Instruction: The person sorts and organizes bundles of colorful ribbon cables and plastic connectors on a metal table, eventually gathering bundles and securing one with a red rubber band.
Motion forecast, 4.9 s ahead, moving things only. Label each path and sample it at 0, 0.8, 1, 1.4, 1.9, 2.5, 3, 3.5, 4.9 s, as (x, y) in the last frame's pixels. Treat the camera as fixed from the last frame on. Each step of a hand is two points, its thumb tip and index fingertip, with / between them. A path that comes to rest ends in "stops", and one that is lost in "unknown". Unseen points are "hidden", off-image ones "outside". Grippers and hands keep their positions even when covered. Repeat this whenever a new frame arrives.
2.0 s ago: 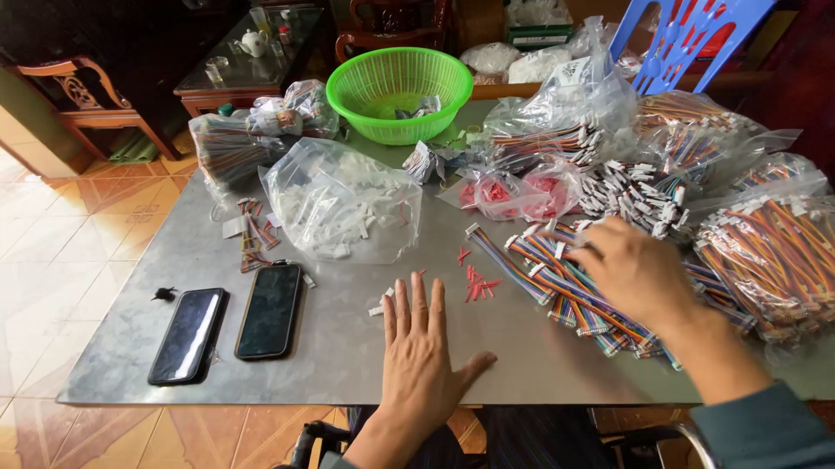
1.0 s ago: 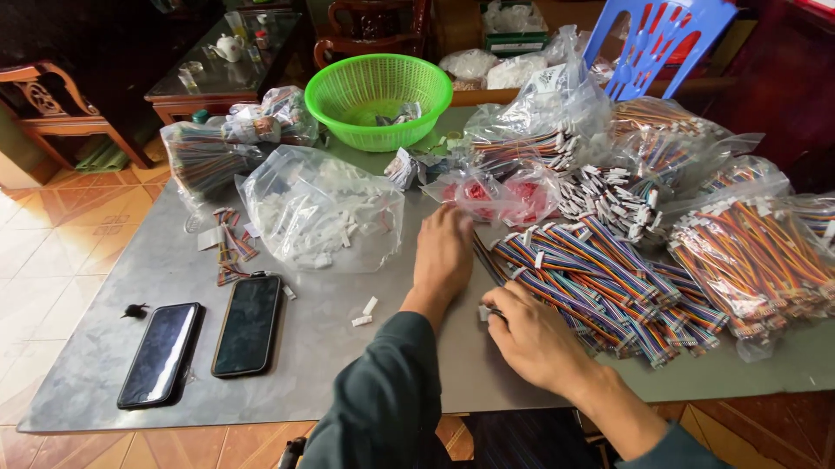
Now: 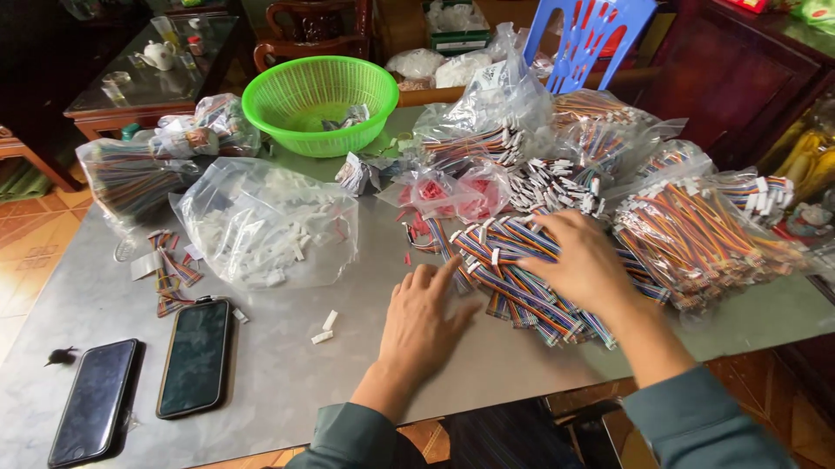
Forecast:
bundle of rainbow ribbon cables: (528, 274) (539, 271) (544, 268) (542, 290) (530, 294) (538, 308) (522, 323) (545, 327) (563, 271)
left hand: (480, 306)/(459, 258) (482, 311)/(477, 314) (519, 335)/(478, 287) (521, 300)/(458, 259) (531, 295)/(457, 249) (533, 310)/(477, 278) (566, 296)/(526, 278) (566, 303)/(532, 283) (516, 273)/(483, 238)
right hand: (527, 261)/(535, 221) (513, 296)/(548, 259) (506, 305)/(538, 265) (574, 288)/(578, 249) (580, 290)/(609, 281) (547, 278)/(548, 286) (509, 270)/(510, 286) (486, 268)/(495, 274) (503, 245)/(475, 217)

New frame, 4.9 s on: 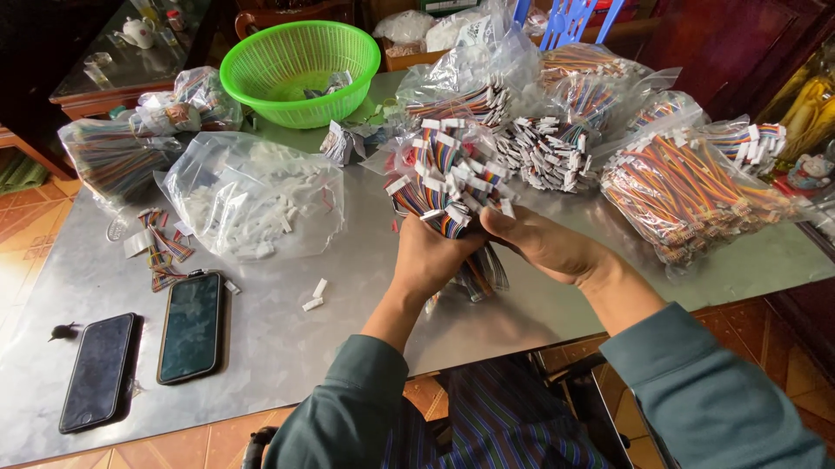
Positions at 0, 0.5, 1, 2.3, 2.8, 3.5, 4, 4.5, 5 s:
bundle of rainbow ribbon cables: (453, 202) (453, 204) (467, 224) (461, 309) (389, 303) (385, 288) (401, 304) (423, 349) (447, 314)
thin yellow rubber band: hidden hidden hidden hidden (473, 197) (444, 215) (448, 260) (429, 290) (447, 312)
left hand: (492, 233)/(460, 201) (479, 232)/(461, 222) (485, 250)/(474, 230) (515, 297)/(512, 259) (410, 273)/(395, 281) (404, 266)/(404, 249) (430, 280)/(418, 279) (448, 308)/(445, 297) (448, 318)/(453, 315)
right hand: (472, 204)/(450, 179) (467, 231)/(442, 218) (444, 210)/(423, 142) (427, 272)/(420, 214) (487, 183)/(485, 188) (454, 213)/(451, 216) (475, 245)/(460, 239) (481, 308)/(395, 297) (527, 340)/(415, 304)

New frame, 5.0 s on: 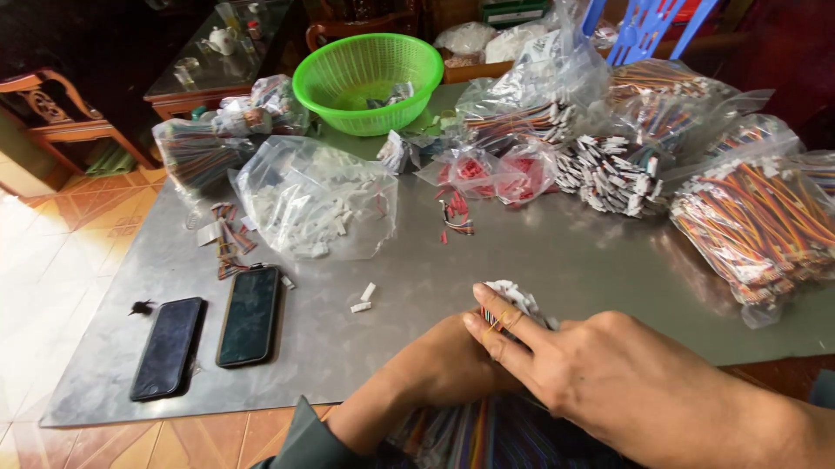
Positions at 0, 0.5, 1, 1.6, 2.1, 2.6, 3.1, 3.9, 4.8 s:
bundle of rainbow ribbon cables: (502, 332) (515, 390) (476, 331) (446, 279) (455, 279) (458, 275) (447, 295) (673, 392) (616, 403)
clear plastic bag of ribbon cables: (524, 111) (524, 111) (524, 111) (524, 111) (512, 97) (556, 50) (543, 221) (550, 222) (550, 222)
thin yellow rubber band: (506, 332) (501, 333) (553, 405) hidden hidden hidden hidden hidden hidden
left hand: (503, 336)/(508, 334) (496, 416)/(497, 377) (526, 355)/(520, 331) (452, 248)/(462, 248) (453, 245)/(480, 249) (453, 245)/(479, 249) (447, 274)/(456, 265) (629, 374)/(682, 308) (634, 321)/(589, 300)
right hand: (590, 372)/(475, 321) (576, 460)/(479, 317) (576, 442)/(516, 364) (535, 149)/(561, 115) (530, 69)/(527, 82) outside (571, 212)/(570, 219) (665, 378)/(635, 352) (571, 424)/(566, 425)

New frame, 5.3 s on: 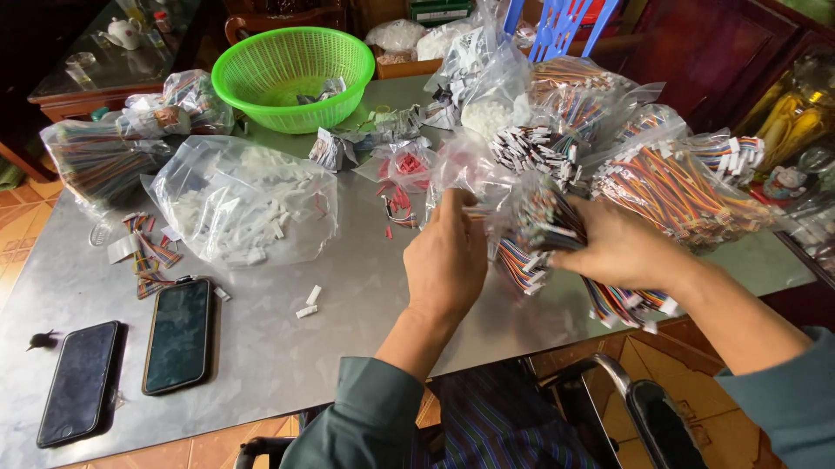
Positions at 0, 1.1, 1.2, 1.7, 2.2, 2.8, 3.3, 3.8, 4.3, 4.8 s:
bundle of rainbow ribbon cables: (574, 241) (566, 248) (571, 247) (544, 254) (543, 228) (493, 215) (519, 227) (548, 240) (546, 240) (519, 239)
clear plastic bag of ribbon cables: (485, 202) (485, 197) (491, 201) (495, 206) (490, 203) (473, 215) (490, 237) (485, 234) (494, 248) (474, 259)
left hand: (471, 223)/(469, 212) (485, 221)/(471, 198) (475, 219)/(471, 194) (487, 172)/(485, 169) (494, 193)/(490, 183) (559, 260)/(557, 247) (503, 267)/(484, 200) (516, 251)/(514, 213) (519, 302)/(506, 186) (497, 273)/(502, 177)
right hand: (555, 261)/(560, 229) (528, 253)/(552, 232) (541, 249)/(568, 231) (565, 265)/(535, 242) (537, 242)/(551, 211) (513, 226)/(520, 221) (500, 236)/(498, 223) (591, 192)/(570, 178) (574, 197)/(555, 187) (649, 202)/(579, 154)

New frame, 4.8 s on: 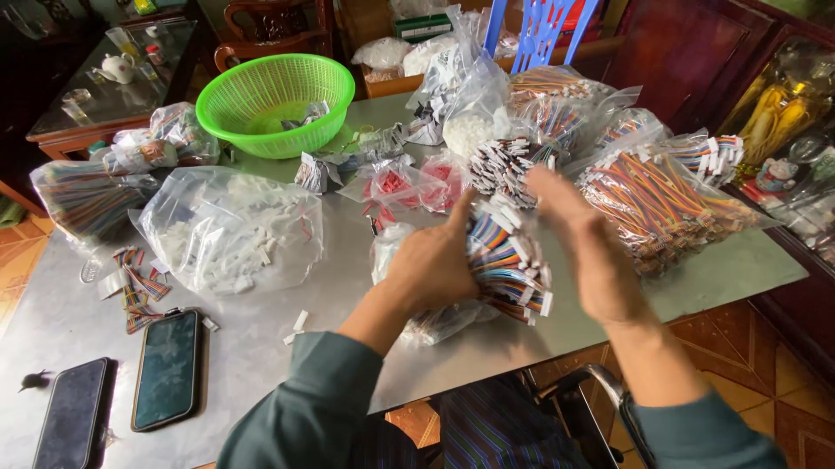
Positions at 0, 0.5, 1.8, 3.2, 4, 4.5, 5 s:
bundle of rainbow ribbon cables: (493, 254) (424, 258) (413, 304) (397, 354) (391, 316) (357, 320) (392, 387)
clear plastic bag of ribbon cables: (450, 276) (422, 304) (434, 349) (384, 318) (375, 289) (340, 291) (377, 345)
thin yellow rubber band: hidden hidden hidden hidden hidden (403, 198) (433, 246)
left hand: (473, 289)/(473, 193) (446, 294)/(454, 244) (455, 358)/(436, 314) (393, 335)/(412, 316) (381, 301)/(398, 299) (333, 309)/(380, 266) (359, 462)/(384, 384)
right hand: (601, 218)/(540, 169) (485, 324)/(488, 197) (418, 347)/(397, 310) (396, 304)/(325, 250) (343, 189)/(344, 196) (401, 190)/(407, 185) (431, 316)/(425, 294)

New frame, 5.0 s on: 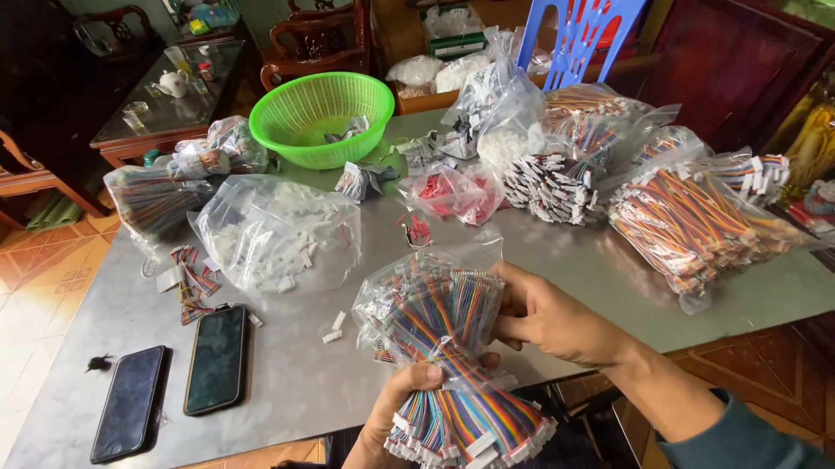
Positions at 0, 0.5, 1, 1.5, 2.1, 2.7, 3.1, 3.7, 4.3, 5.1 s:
bundle of rainbow ribbon cables: (454, 378) (455, 384) (455, 388) (462, 390) (461, 389) (468, 394) (458, 391) (472, 432) (480, 377) (520, 423)
clear plastic bag of ribbon cables: (440, 339) (433, 344) (438, 343) (446, 347) (445, 346) (452, 348) (441, 346) (476, 345) (491, 350) (524, 416)
thin yellow rubber band: (477, 256) (511, 309) (490, 339) (509, 334) (505, 346) (508, 353) (506, 383) (475, 387) (470, 410) (482, 377)
left hand: (427, 441)/(444, 376) (457, 371)/(467, 345) (443, 369)/(469, 367) (457, 421)/(455, 372) (451, 378)/(479, 371) (459, 438)/(463, 387) (451, 437)/(454, 386) (475, 418)/(487, 405) (509, 456)/(502, 401) (452, 429)/(474, 389)
right hand: (476, 322)/(470, 302) (512, 325)/(508, 285) (497, 346)/(491, 313) (510, 330)/(511, 303) (515, 353)/(523, 329) (512, 364)/(513, 351) (525, 380)/(500, 371) (512, 380)/(433, 382) (519, 427)/(436, 396) (624, 461)/(496, 389)

